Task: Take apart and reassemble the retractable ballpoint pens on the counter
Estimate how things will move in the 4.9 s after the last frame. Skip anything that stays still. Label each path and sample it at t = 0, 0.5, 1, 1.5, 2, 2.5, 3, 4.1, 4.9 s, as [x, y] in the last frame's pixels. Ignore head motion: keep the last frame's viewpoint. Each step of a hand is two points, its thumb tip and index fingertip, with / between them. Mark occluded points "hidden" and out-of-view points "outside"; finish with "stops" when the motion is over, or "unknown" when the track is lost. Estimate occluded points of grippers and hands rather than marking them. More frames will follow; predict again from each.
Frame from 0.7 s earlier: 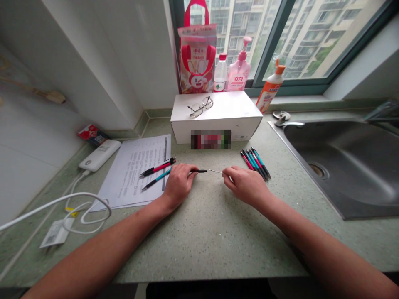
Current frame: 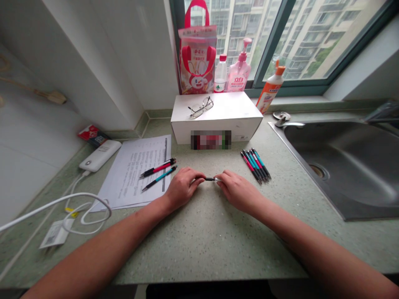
white and black pen: [214, 179] [213, 179] [213, 180] [213, 181] [213, 180] [213, 179] [213, 179] [212, 180] [216, 171]
right hand: [219, 183]/[215, 181] [217, 183]/[212, 179] [215, 183]/[214, 182] [215, 183]/[215, 182] [215, 182]/[216, 181] [214, 182]/[214, 181] [215, 182]/[215, 182] [214, 182]/[214, 182] [223, 169]/[221, 164]

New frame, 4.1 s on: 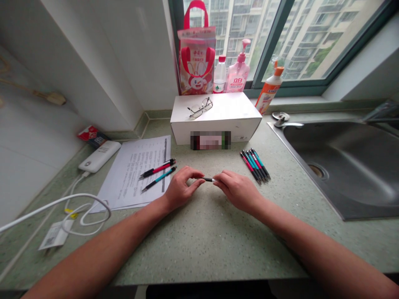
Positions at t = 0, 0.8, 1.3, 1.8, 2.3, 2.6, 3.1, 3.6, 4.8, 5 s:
white and black pen: [212, 180] [215, 172] [215, 173] [215, 172] [226, 168] [253, 149] [261, 159] [260, 158] [264, 163] [264, 163]
black pen grip section: [207, 179] [203, 174] [204, 180] [204, 179] [217, 178] hidden hidden hidden hidden hidden
teal pen: [158, 179] [158, 179] [158, 179] [158, 179] [158, 179] [158, 179] [158, 179] [158, 179] [208, 175] [209, 171]
left hand: [204, 180]/[203, 179] [199, 178]/[199, 176] [202, 183]/[201, 183] [202, 182]/[201, 183] [206, 186]/[205, 181] [203, 182]/[205, 179] [202, 182]/[205, 177] [187, 170]/[188, 163] [204, 180]/[203, 176] [199, 174]/[199, 171]
right hand: [214, 182]/[214, 182] [222, 170]/[220, 164] [224, 167]/[222, 153] [224, 167]/[223, 150] [228, 163]/[223, 164] [252, 152]/[252, 148] [263, 159]/[263, 157] [265, 161]/[265, 163] [222, 172]/[220, 174] [225, 166]/[224, 173]

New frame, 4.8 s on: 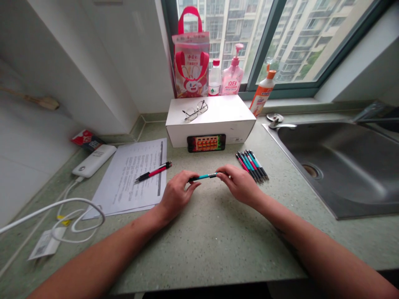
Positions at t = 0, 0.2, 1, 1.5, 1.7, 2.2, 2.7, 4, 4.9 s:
teal pen: [204, 177] [204, 173] [207, 175] [208, 179] [209, 179] [208, 180] [209, 181] [214, 182] [214, 182]
black pen grip section: [192, 179] [192, 174] [197, 176] [200, 178] [200, 178] [201, 179] [202, 181] [193, 174] [196, 174]
left hand: [200, 183]/[199, 179] [194, 177]/[194, 173] [195, 175]/[195, 175] [198, 179]/[198, 178] [198, 179]/[198, 178] [198, 180]/[199, 179] [199, 182]/[200, 180] [191, 176]/[192, 175] [193, 176]/[194, 175]
right hand: [217, 174]/[216, 176] [220, 168]/[219, 175] [214, 177]/[211, 173] [213, 178]/[212, 184] [212, 181]/[211, 177] [212, 180]/[208, 180] [211, 183]/[210, 183] [218, 181]/[214, 181] [216, 176]/[213, 170]

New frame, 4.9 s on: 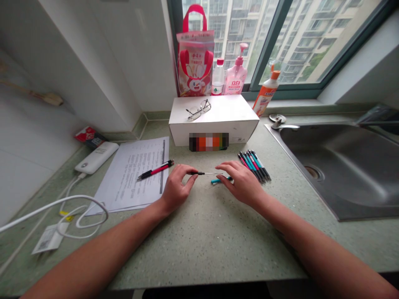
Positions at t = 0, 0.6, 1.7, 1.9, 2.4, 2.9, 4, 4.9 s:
black pen grip section: [198, 173] [197, 172] [197, 175] [198, 175] [208, 184] [208, 181] [208, 181] [213, 179]
thin white ink refill: [213, 174] [213, 171] [214, 188] [215, 188] [210, 189] stops
left hand: [196, 175]/[197, 173] [193, 175]/[198, 178] [192, 177]/[199, 178] [194, 177]/[201, 178] [203, 186]/[206, 183] [203, 180]/[203, 180] stops
right hand: [218, 175]/[216, 169] [224, 171]/[222, 174] [225, 186]/[221, 188] [226, 188]/[222, 188] [214, 185]/[214, 185] [214, 182]/[215, 183] [211, 184]/[213, 185] [215, 181]/[214, 180]

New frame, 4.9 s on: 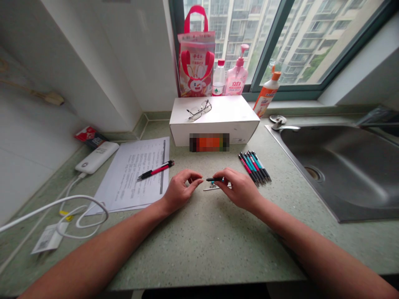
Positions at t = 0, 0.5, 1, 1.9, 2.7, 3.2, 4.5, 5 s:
black pen grip section: [214, 179] [211, 197] [213, 183] [212, 183] [213, 183] [210, 183] [214, 193] [214, 193]
left hand: [202, 180]/[201, 179] [202, 185]/[205, 186] [203, 183]/[205, 183] [204, 185]/[204, 185] [204, 185]/[204, 184] [204, 185]/[205, 183] [210, 196]/[212, 190] [206, 188]/[207, 188]
right hand: [216, 181]/[214, 180] [215, 199]/[207, 193] [215, 185]/[214, 183] [213, 187]/[212, 183] [213, 186]/[212, 182] [212, 186]/[211, 184] [219, 187]/[219, 187] [226, 184]/[227, 188]

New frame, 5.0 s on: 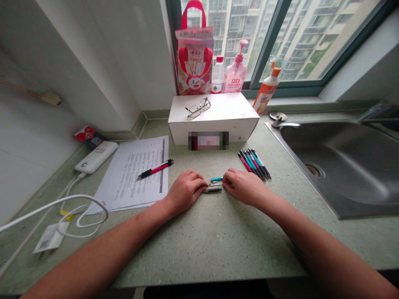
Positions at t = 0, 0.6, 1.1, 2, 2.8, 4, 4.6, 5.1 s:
left hand: [206, 187]/[207, 187] [205, 185]/[205, 187] [205, 185]/[205, 187] [209, 190]/[215, 182] [208, 189]/[214, 182] [208, 184]/[209, 178] [201, 183]/[201, 181] [201, 181]/[201, 181]
right hand: [226, 183]/[227, 186] [226, 182]/[228, 186] [225, 183]/[227, 186] [223, 177]/[222, 178] [221, 179]/[219, 180] [215, 179]/[213, 178] [219, 176]/[218, 175] [215, 180]/[213, 179]

